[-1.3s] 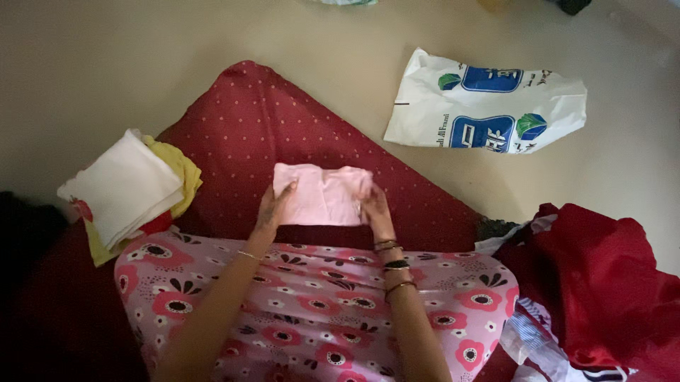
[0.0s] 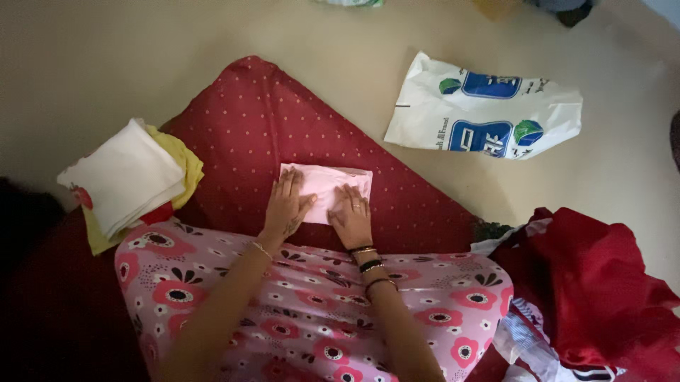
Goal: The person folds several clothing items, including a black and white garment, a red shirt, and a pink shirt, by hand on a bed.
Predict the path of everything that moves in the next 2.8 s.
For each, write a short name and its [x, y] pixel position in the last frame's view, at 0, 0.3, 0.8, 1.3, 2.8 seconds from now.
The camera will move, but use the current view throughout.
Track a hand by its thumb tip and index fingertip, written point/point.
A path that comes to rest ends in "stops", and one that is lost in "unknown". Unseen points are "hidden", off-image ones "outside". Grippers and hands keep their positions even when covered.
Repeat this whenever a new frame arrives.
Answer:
left hand: [314, 198]/[295, 172] [296, 188]/[278, 179] [307, 191]/[299, 182] [301, 186]/[293, 181] [307, 190]/[289, 176]
right hand: [330, 214]/[344, 190] [348, 206]/[373, 193] [350, 206]/[363, 200] [349, 205]/[364, 201] [359, 202]/[377, 194]

